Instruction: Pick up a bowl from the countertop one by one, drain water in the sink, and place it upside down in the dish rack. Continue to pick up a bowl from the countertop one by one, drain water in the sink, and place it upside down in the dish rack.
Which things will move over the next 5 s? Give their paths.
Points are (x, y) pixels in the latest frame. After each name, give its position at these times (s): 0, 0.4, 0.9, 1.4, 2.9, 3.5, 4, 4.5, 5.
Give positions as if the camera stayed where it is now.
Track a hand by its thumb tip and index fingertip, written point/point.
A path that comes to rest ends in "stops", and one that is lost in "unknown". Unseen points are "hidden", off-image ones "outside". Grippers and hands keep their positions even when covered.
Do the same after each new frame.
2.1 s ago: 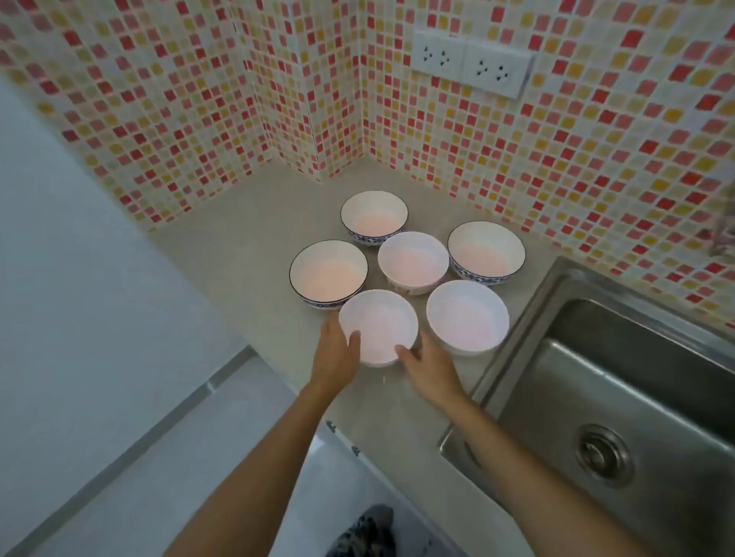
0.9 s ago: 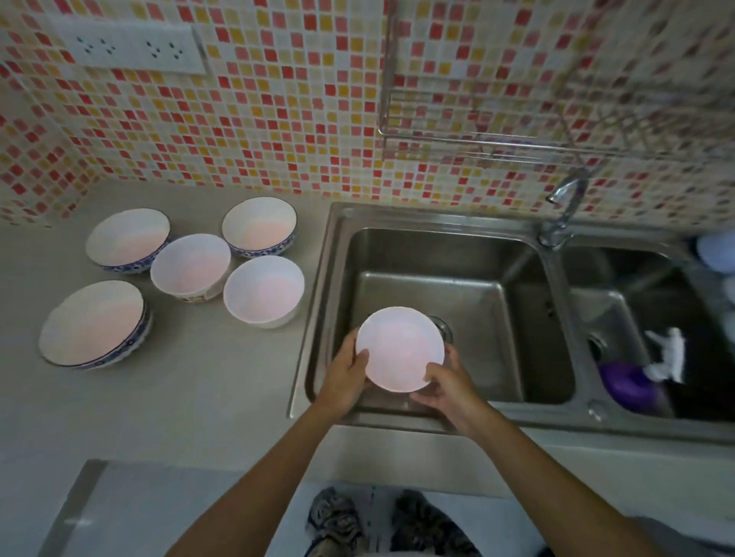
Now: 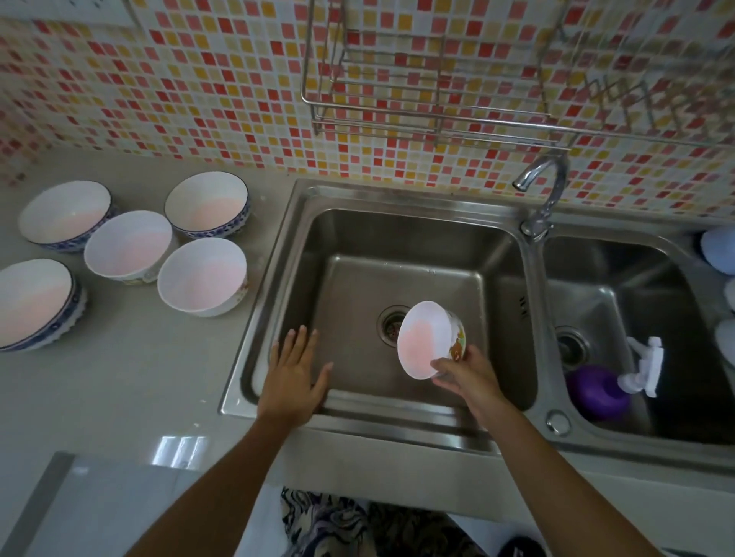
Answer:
white bowl with cartoon print: (431, 340) (427, 337) (403, 337) (439, 284) (497, 73) (492, 80) (518, 74) stops
white bowl with cartoon print: (203, 277) (203, 277) (203, 277) (203, 277) (203, 277) (203, 277) (203, 277) (206, 276) (228, 264)
left hand: (331, 362)/(313, 328) (328, 362)/(309, 329) (326, 361)/(308, 329) (351, 323)/(335, 278) (431, 130)/(425, 62) (434, 133)/(428, 58) (236, 222)/(203, 180) (175, 286)/(155, 262) (184, 278)/(193, 254)
right hand: (429, 366)/(445, 345) (420, 369)/(448, 335) (423, 372)/(425, 327) (446, 309)/(457, 295) (518, 110)/(536, 21) (501, 79)/(535, 9) (305, 186)/(303, 143) (222, 282)/(246, 257) (248, 284)/(264, 250)

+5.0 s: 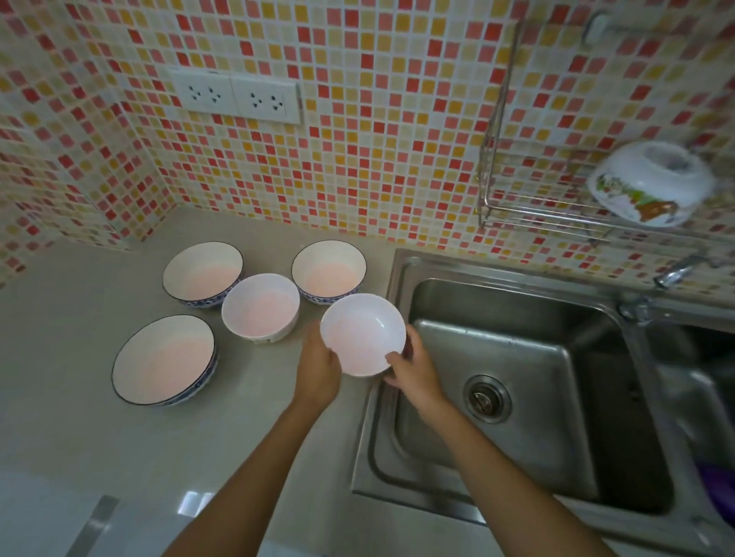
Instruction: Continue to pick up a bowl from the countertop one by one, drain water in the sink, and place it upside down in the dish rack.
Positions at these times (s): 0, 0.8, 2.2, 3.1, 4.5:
white bowl with cartoon print: (363, 334) (526, 421) (530, 398) (611, 153) (537, 175)
left hand: (335, 348)/(335, 322) (465, 459)/(435, 412) (469, 445)/(439, 397) (534, 221)/(526, 177) (531, 222)/(525, 175)
right hand: (387, 356)/(396, 323) (553, 457)/(572, 422) (538, 427)/(560, 404) (678, 163)/(692, 142) (588, 183)/(586, 161)

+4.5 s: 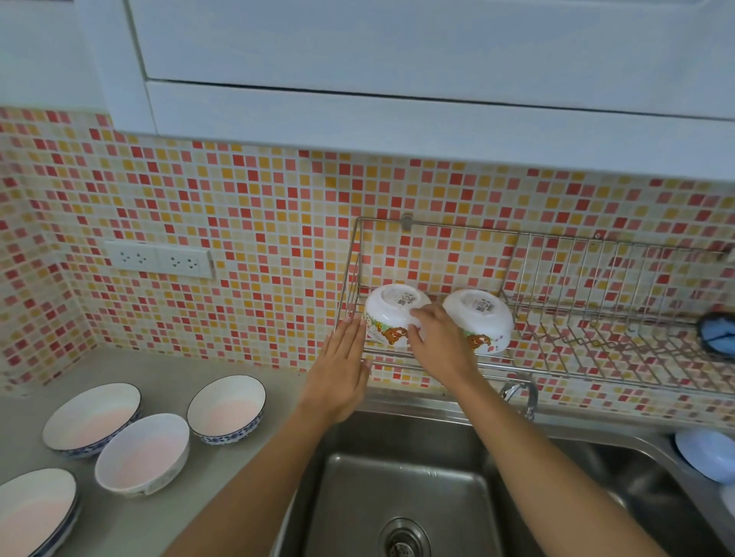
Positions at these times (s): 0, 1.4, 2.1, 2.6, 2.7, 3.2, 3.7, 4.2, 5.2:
white bowl with small red floral print: (142, 455) (142, 455) (143, 449) (167, 464) (191, 469) (354, 528) outside outside (419, 511)
left hand: (370, 356)/(363, 320) (262, 391)/(249, 358) (127, 460)/(112, 445) (126, 458)/(133, 451) (147, 461)/(155, 454) (318, 512)/(323, 498) outside outside outside/(324, 527)
right hand: (412, 324)/(414, 306) (332, 394)/(334, 369) (159, 460)/(178, 455) (196, 482)/(207, 457) (217, 491)/(233, 462) (382, 554)/(383, 520) outside/(456, 549) outside (440, 520)/(444, 513)

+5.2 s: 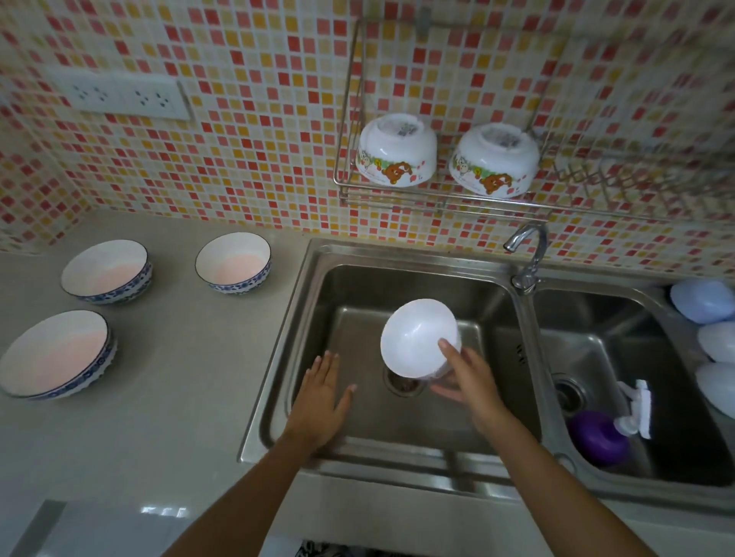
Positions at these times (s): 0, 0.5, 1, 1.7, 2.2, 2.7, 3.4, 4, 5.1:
white bowl with small red floral print: (420, 339) (452, 236) (472, 130) (407, 126) (396, 136) (395, 139) stops
left hand: (356, 384)/(335, 352) (391, 201)/(408, 188) (388, 139)/(394, 114) (368, 177)/(344, 134) (370, 179)/(344, 134) (372, 175)/(351, 127) (391, 158)/(380, 115) (268, 199)/(255, 169) (206, 275)/(201, 269)
right hand: (439, 345)/(443, 342) (499, 239)/(486, 239) (479, 149)/(524, 101) (430, 173)/(402, 113) (401, 167)/(417, 120) (402, 166)/(429, 118) (413, 169)/(431, 132) (368, 190)/(365, 175) (252, 285)/(269, 271)

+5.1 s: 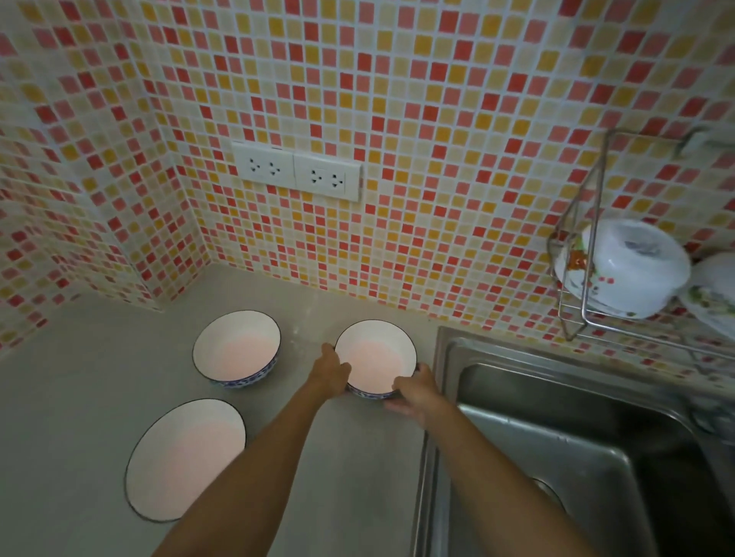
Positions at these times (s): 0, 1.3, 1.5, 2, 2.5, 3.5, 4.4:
blue-patterned ceramic bowl: (374, 359) outside outside outside outside outside outside
left hand: (342, 369)/(332, 357) outside/(513, 549) outside/(514, 537) outside/(506, 536) outside/(504, 533) (708, 395)/outside outside
right hand: (392, 387)/(404, 368) outside outside/(679, 554) outside outside/(645, 552) outside outside

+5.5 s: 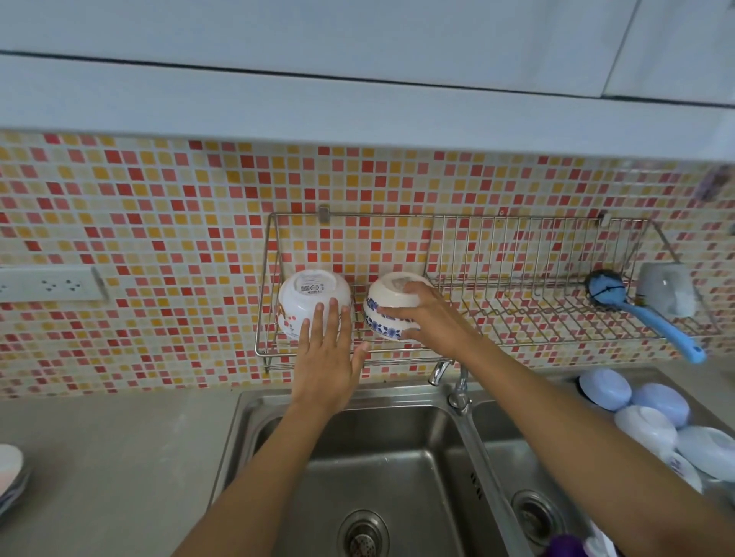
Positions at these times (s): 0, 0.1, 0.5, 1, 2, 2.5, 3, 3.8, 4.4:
blue-patterned ceramic bowl: outside outside outside outside outside outside outside (339, 524) (401, 545)
left hand: (367, 342)/(344, 304) (367, 343)/(345, 305) (394, 321)/(388, 290) (345, 309)/(333, 280) outside outside outside outside/(271, 531) outside
right hand: (405, 335)/(382, 308) (408, 330)/(391, 307) (430, 315)/(427, 286) (394, 319)/(418, 282) (68, 492)/(66, 458) outside outside outside/(355, 527) outside/(422, 512)

